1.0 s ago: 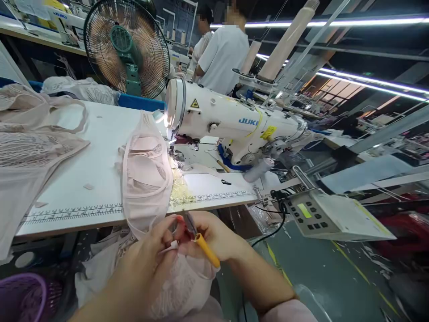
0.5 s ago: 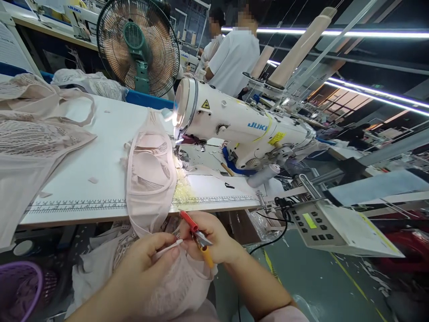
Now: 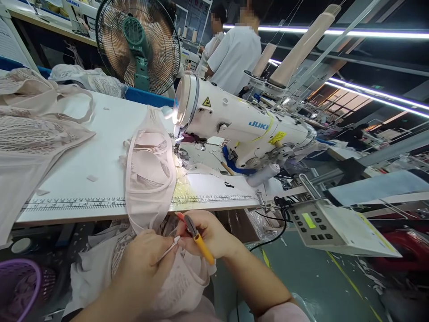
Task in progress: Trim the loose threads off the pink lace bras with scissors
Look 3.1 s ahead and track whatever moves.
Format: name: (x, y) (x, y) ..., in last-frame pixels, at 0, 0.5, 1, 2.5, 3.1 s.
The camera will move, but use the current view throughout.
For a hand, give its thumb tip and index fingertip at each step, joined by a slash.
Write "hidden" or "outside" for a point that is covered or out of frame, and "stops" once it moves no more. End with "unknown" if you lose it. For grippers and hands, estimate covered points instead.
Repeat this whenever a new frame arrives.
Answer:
scissors with red and orange handles: (196, 235) (195, 234) (190, 226) (190, 250) (187, 246)
pink lace bra: (180, 284) (177, 281) (176, 279) (156, 279) (156, 276)
left hand: (176, 246)/(175, 261) (182, 240)/(175, 264) unknown
right hand: (176, 247)/(191, 239) (180, 241)/(194, 236) (170, 247)/(181, 235) (182, 279)/(200, 256) (179, 264)/(196, 261)

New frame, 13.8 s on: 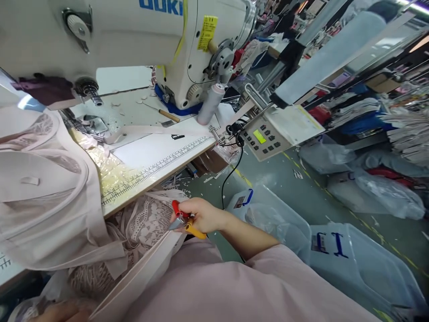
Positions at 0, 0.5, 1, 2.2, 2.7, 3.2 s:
scissors with red and orange handles: (186, 220) (183, 220) (177, 213) (173, 215) (175, 223) (176, 233)
pink lace bra: (139, 279) (134, 285) (129, 272) (108, 292) (96, 306) (100, 315)
right hand: (174, 233)/(181, 226) (172, 234)/(180, 227) (166, 224)/(177, 220) (173, 224)/(176, 222) unknown

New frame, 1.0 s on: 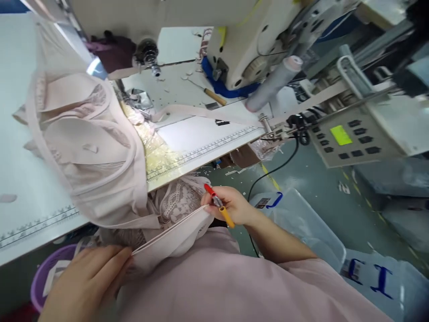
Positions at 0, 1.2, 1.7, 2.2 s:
scissors with red and orange handles: (219, 205) (213, 205) (216, 214) (219, 226)
pink lace bra: (164, 246) (146, 257) (138, 267) (141, 275)

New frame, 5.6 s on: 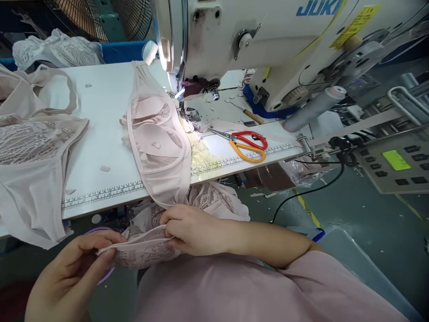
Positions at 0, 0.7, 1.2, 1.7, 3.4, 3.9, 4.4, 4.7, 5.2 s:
pink lace bra: (144, 249) (146, 249) (150, 255) (147, 255) (160, 237) (158, 231) (164, 237) (158, 248) (157, 245)
right hand: (168, 244)/(169, 238) (173, 247)/(171, 241) (179, 243)/(178, 243) (183, 245)/(180, 254) (191, 231)/(188, 225) (191, 227)/(186, 226) (198, 226)/(190, 231) (197, 227)/(191, 237) (199, 236)/(197, 249)

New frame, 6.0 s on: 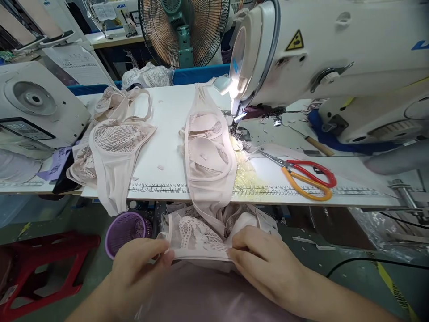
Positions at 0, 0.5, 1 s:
left hand: (165, 250)/(165, 264) (164, 249)/(167, 235) (170, 252)/(172, 229)

